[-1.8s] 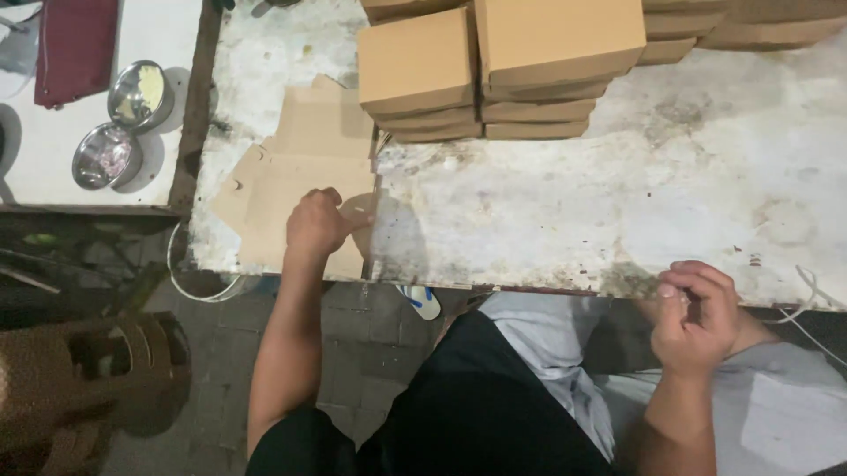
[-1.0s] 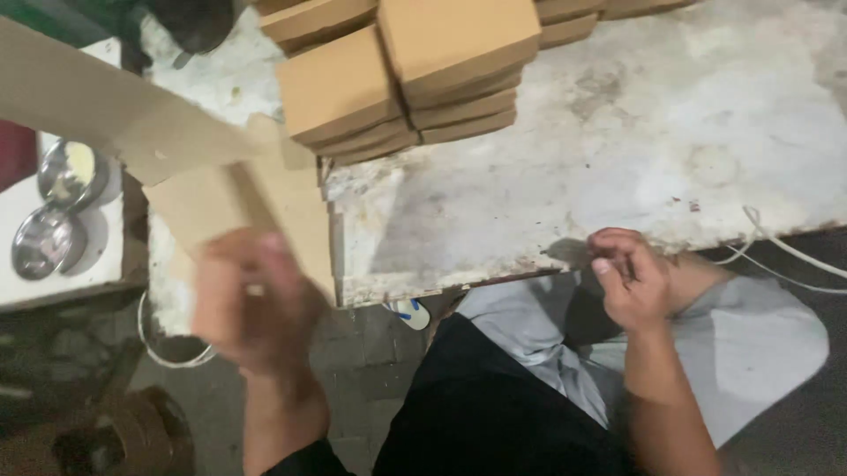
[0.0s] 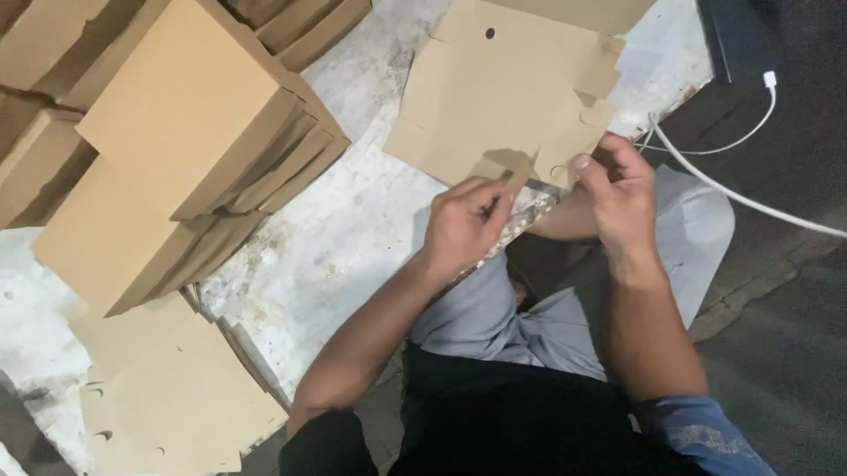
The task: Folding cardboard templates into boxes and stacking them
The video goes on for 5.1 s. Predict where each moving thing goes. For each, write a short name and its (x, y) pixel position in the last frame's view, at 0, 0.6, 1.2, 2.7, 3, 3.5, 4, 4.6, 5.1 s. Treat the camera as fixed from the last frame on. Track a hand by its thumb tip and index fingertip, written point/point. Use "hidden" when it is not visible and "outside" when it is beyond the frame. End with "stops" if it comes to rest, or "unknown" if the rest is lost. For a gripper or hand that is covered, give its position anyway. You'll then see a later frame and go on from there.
brown cardboard box template: (510, 82) (484, 91) (485, 93) (530, 76) (550, 81) (547, 81) (546, 81) (539, 88) (526, 106)
left hand: (517, 198)/(520, 189) (520, 183)/(518, 161) (523, 187)/(526, 167) (484, 170)/(470, 188) (494, 178)/(484, 149) (498, 183)/(489, 159) (500, 182)/(490, 155) (497, 183)/(480, 184) (455, 184)/(445, 183)
right hand: (578, 157)/(584, 140) (542, 180)/(562, 148) (538, 187)/(563, 147) (521, 176)/(531, 171) (519, 181)/(521, 167) (510, 183)/(516, 171) (514, 183)/(521, 172) (505, 202)/(493, 177) (565, 167)/(612, 122)

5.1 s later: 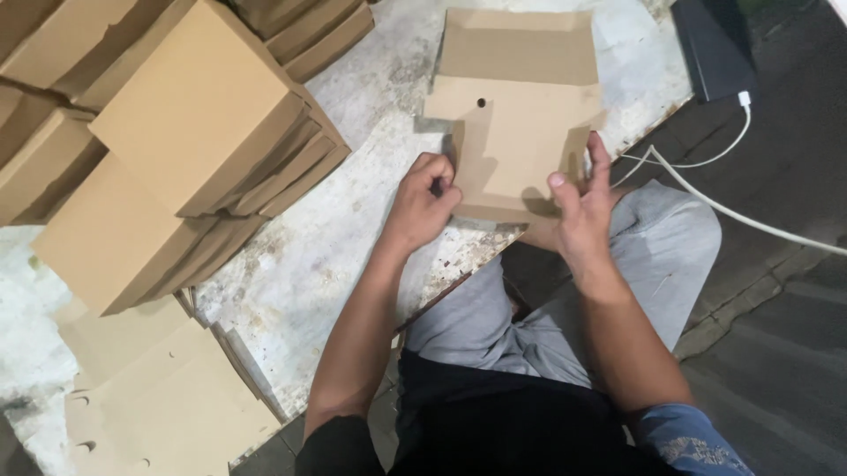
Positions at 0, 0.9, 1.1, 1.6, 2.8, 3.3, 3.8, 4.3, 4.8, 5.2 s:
brown cardboard box template: (519, 119) (463, 154) (463, 154) (461, 151) (454, 156) (464, 147) (465, 148) (522, 129) (564, 142) (558, 156)
left hand: (452, 193)/(443, 192) (512, 175)/(515, 165) (513, 193)/(515, 181) (520, 204)/(521, 193) (504, 197)/(504, 192) (512, 194)/(510, 186) (514, 197)/(508, 187) (467, 193)/(413, 174) (533, 222)/(501, 179) (517, 232)/(521, 222)
right hand: (556, 176)/(599, 136) (534, 188)/(536, 190) (532, 185)/(532, 189) (524, 193)/(526, 197) (508, 200)/(517, 197) (520, 198)/(528, 209) (525, 200)/(533, 207) (573, 171)/(579, 167) (550, 219)/(564, 186) (562, 200)/(574, 184)

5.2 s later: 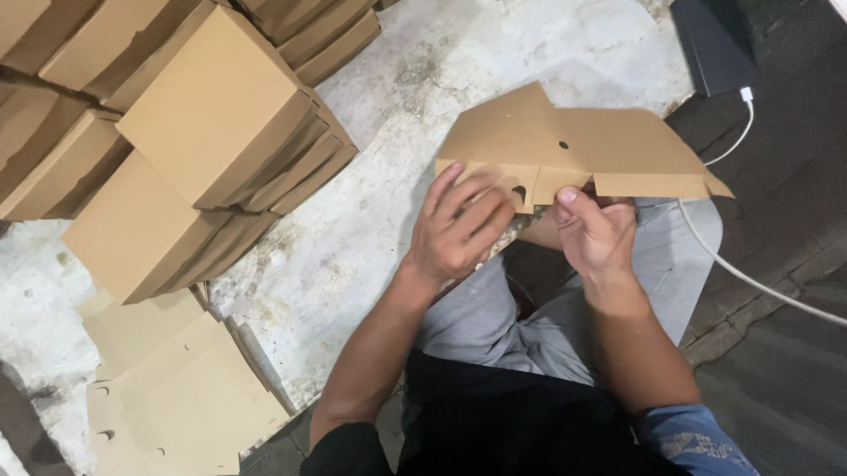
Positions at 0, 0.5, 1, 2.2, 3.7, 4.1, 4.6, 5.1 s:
brown cardboard box template: (556, 148) (563, 158) (560, 159) (570, 160) (516, 123) (504, 180) (494, 202) (469, 165)
left hand: (514, 219)/(518, 211) (529, 205)/(529, 202) (526, 203)/(525, 204) (539, 215)/(539, 214) (433, 170)/(452, 146) (437, 170)/(438, 175) (459, 170)/(454, 177) (571, 219)/(545, 182)
right hand: (562, 193)/(574, 177) (548, 200)/(580, 173) (557, 207)/(555, 174) (548, 209)/(559, 212) (577, 207)/(642, 156) (622, 166)/(588, 147) (543, 192)/(556, 197) (515, 208)/(562, 189)

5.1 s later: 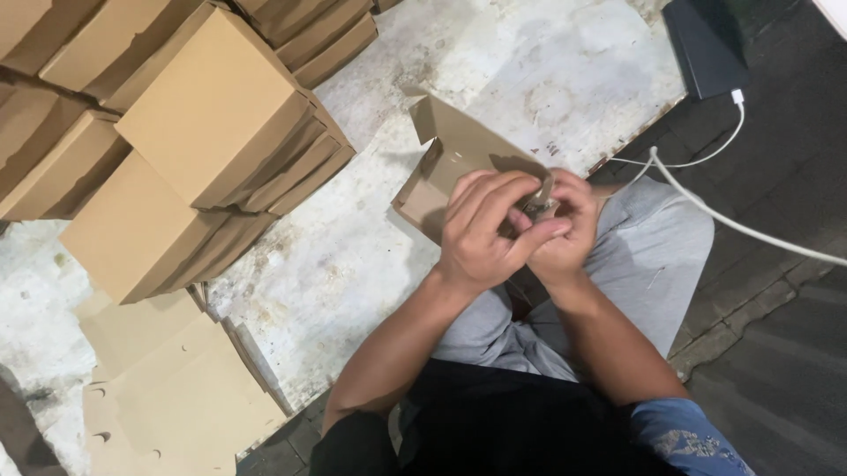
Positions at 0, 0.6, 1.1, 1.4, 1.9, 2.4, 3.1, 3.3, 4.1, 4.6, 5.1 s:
brown cardboard box template: (463, 165) (451, 165) (446, 175) (438, 175) (492, 183) (473, 141) (542, 131) (551, 140) (549, 138) (544, 142) (483, 162)
left hand: (563, 217)/(537, 181) (518, 202)/(512, 202) (515, 210)/(514, 208) (506, 206)/(504, 196) (441, 187)/(407, 178) (424, 173)/(418, 161) (493, 207)/(492, 200) (497, 204)/(494, 200) (502, 200)/(499, 200) (494, 200)/(489, 190) (408, 166)/(397, 153)
right hand: (509, 207)/(556, 189) (533, 203)/(539, 202) (522, 204)/(526, 202) (514, 218)/(514, 197) (556, 187)/(567, 174) (538, 195)/(550, 181) (518, 204)/(523, 199) (515, 207)/(521, 205) (512, 203)/(519, 203) (499, 223)/(503, 198) (543, 201)/(574, 170)

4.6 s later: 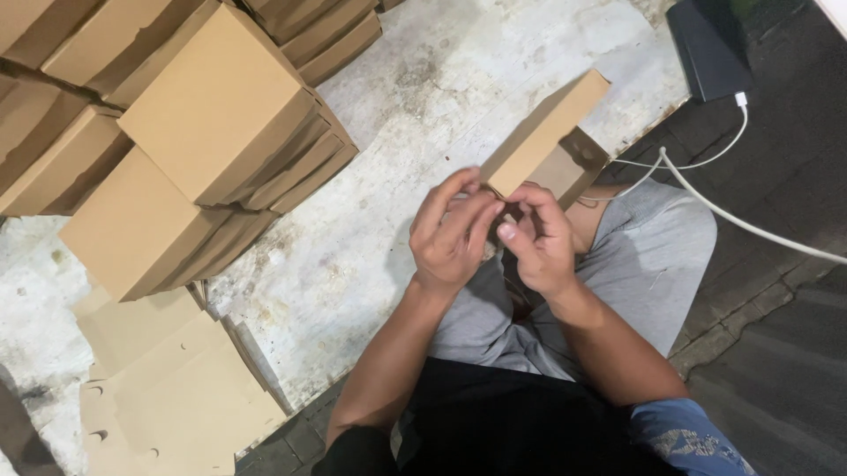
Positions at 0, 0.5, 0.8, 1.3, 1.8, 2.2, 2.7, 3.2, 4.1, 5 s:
brown cardboard box template: (549, 143) (487, 162) (459, 144) (478, 144) (472, 144) (498, 154) (149, 215) (98, 215) stops
brown cardboard box template: (172, 383) (172, 383) (172, 383) (172, 383) (172, 383) (172, 383) (172, 383) (172, 383) (120, 358) (497, 102)
left hand: (502, 200)/(496, 190) (414, 166)/(403, 152) (396, 168)/(377, 150) (463, 206)/(452, 183) (472, 211)/(472, 187) (510, 229)/(476, 215) (168, 338)/(132, 323) (87, 316)/(34, 295) outside/(95, 475) (546, 266)/(541, 208)
right hand: (504, 224)/(508, 198) (549, 202)/(581, 171) (482, 256)/(533, 150) (482, 215)/(499, 181) (497, 215)/(504, 178) (536, 201)/(536, 173) (537, 211)/(537, 200) (509, 229)/(509, 222) (486, 249)/(486, 242) (568, 179)/(568, 167)

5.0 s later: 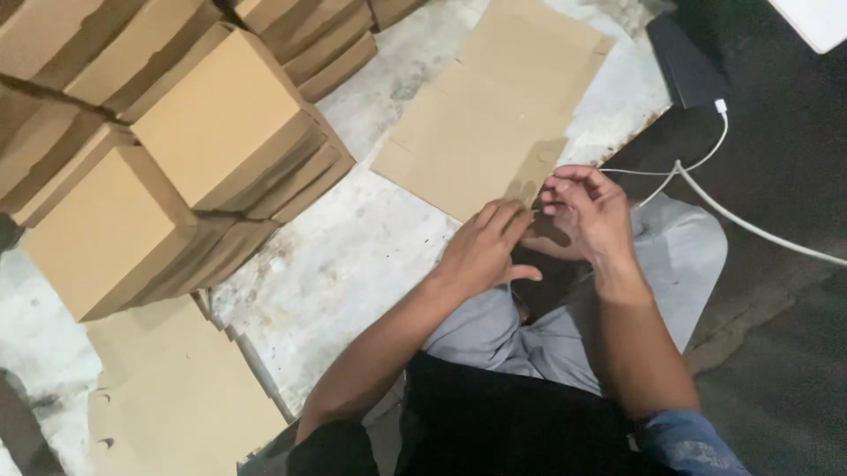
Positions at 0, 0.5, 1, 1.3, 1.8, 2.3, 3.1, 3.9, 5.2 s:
brown cardboard box template: (492, 112) (489, 130) (488, 102) (492, 113) (487, 114) (487, 112) (500, 122) (521, 112) (507, 114)
left hand: (538, 268)/(532, 212) (509, 237)/(504, 219) (497, 181)/(496, 187) (502, 186)/(503, 183) (505, 193)/(504, 176) (495, 186)/(508, 165) (455, 185)/(436, 185) (485, 192)/(468, 165) (455, 174)/(437, 182)
right hand: (558, 184)/(559, 173) (526, 196)/(533, 194) (523, 189)/(536, 176) (520, 186)/(535, 176) (518, 193)/(530, 185) (503, 196)/(523, 179) (563, 144)/(590, 132) (500, 195)/(504, 185) (536, 192)/(548, 182)

